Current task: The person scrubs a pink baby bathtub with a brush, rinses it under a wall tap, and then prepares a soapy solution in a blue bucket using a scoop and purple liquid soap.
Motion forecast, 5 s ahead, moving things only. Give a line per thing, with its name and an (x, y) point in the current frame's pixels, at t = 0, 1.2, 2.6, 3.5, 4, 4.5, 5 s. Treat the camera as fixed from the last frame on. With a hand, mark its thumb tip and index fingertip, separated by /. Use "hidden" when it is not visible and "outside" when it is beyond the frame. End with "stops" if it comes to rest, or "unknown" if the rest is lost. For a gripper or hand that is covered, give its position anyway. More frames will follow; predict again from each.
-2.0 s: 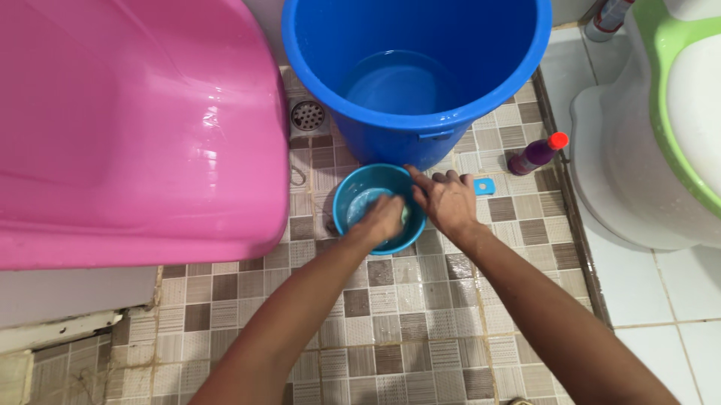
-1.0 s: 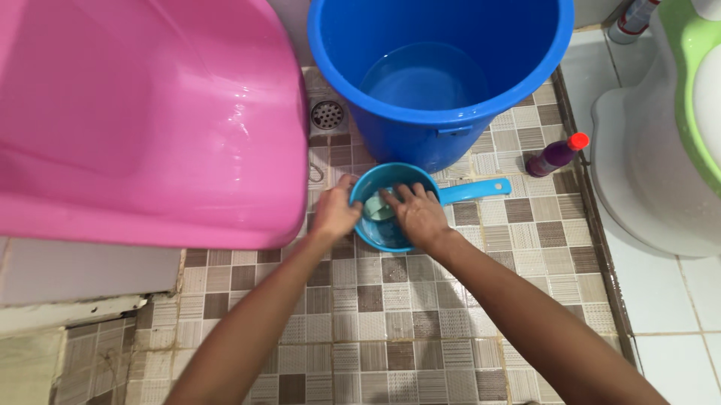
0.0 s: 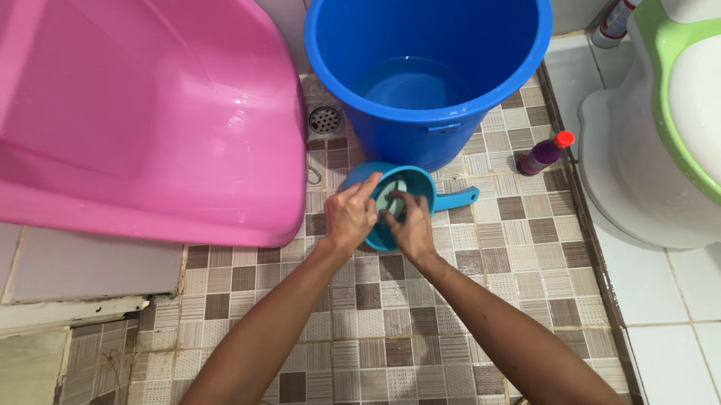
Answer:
light blue plastic water scoop: (394, 206) (394, 209) (395, 209) (404, 208) (404, 210) (401, 207) (417, 205)
pale green scrub brush: (391, 200) (393, 214) (397, 229) (395, 215) (384, 228) (394, 222) (391, 199)
left hand: (365, 197)/(376, 171) (368, 196)/(382, 173) (367, 193)/(381, 169) (367, 192)/(380, 168) (367, 191)/(379, 167) (371, 191)/(383, 166) (384, 181)/(385, 167)
right hand: (386, 214)/(394, 195) (377, 215)/(383, 198) (375, 215)/(394, 206) (382, 223)/(397, 204) (372, 219)/(387, 209) (379, 227)/(394, 212) (385, 190)/(383, 190)

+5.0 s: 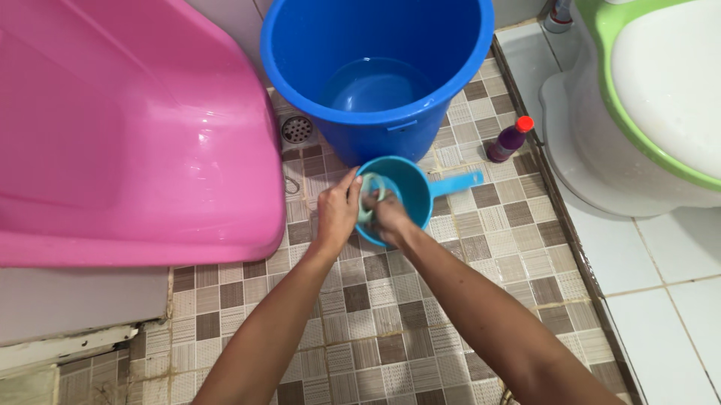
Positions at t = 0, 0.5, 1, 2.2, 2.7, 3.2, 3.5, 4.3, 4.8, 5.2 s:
light blue plastic water scoop: (393, 200) (412, 198) (400, 209) (396, 203) (399, 204) (406, 206) (410, 207) (411, 208) (407, 209) (400, 209)
pale green scrub brush: (371, 198) (389, 189) (409, 178) (387, 207) (396, 192) (389, 217) (393, 216) (395, 227) (402, 213) (398, 221)
left hand: (359, 180)/(359, 166) (374, 208)/(372, 172) (367, 209)/(368, 176) (360, 191)/(368, 165) (360, 194)/(369, 167) (374, 189)/(385, 164) (381, 189)/(393, 165) (382, 190)/(397, 166) (380, 191)/(393, 168) (366, 195)/(378, 169)
right hand: (364, 189)/(362, 189) (384, 198)/(401, 188) (403, 196)/(415, 185) (388, 207)/(387, 194) (395, 200)/(386, 178) (382, 221)/(382, 204) (392, 221)/(394, 209) (386, 216)/(394, 209) (393, 212)/(404, 202) (386, 219)/(402, 210)

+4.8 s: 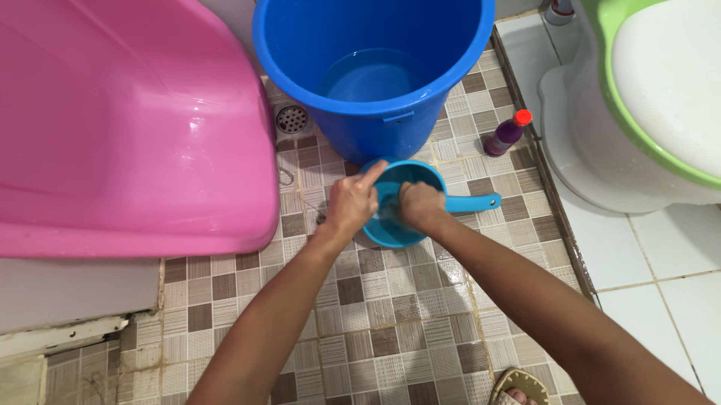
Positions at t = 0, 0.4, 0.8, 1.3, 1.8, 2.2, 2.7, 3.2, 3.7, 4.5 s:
light blue plastic water scoop: (403, 204) (396, 204) (398, 203) (388, 199) (385, 200) (385, 198) (363, 198) (369, 198) (387, 209) (390, 207)
pale green scrub brush: (398, 208) (394, 216) (388, 210) (365, 215) (378, 203) (374, 205) (433, 204) (424, 217) (424, 188) (434, 192)
left hand: (375, 186)/(388, 162) (361, 190)/(373, 164) (363, 188)/(374, 162) (349, 187)/(353, 159) (346, 193)/(350, 165) (346, 193)/(348, 164) (325, 202)/(320, 181) (385, 228)/(392, 222) (380, 217)/(381, 208) (383, 198)/(382, 189)
right hand: (389, 207)/(400, 197) (382, 214)/(398, 205) (380, 213)/(395, 201) (372, 220)/(369, 209) (383, 201)/(379, 189) (382, 203)/(372, 192) (425, 207)/(432, 199) (417, 213)/(426, 207) (418, 185)/(432, 168) (414, 201)/(436, 177)

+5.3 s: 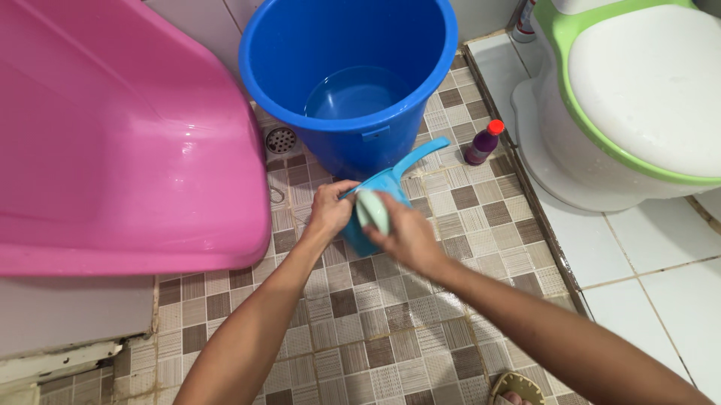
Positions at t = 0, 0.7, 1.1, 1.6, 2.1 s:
light blue plastic water scoop: (375, 211) (369, 218) (357, 219) (353, 215) (343, 215)
pale green scrub brush: (373, 213) (412, 166) (420, 155) (396, 172) (429, 154)
left hand: (359, 191)/(361, 182) (358, 190)/(356, 186) (348, 192)/(345, 191) (340, 186)/(339, 185) (334, 187)/(332, 185)
right hand: (373, 215)/(378, 178) (407, 175)/(423, 144) (401, 174)/(420, 147) (400, 171)/(419, 139) (413, 164)/(433, 139)

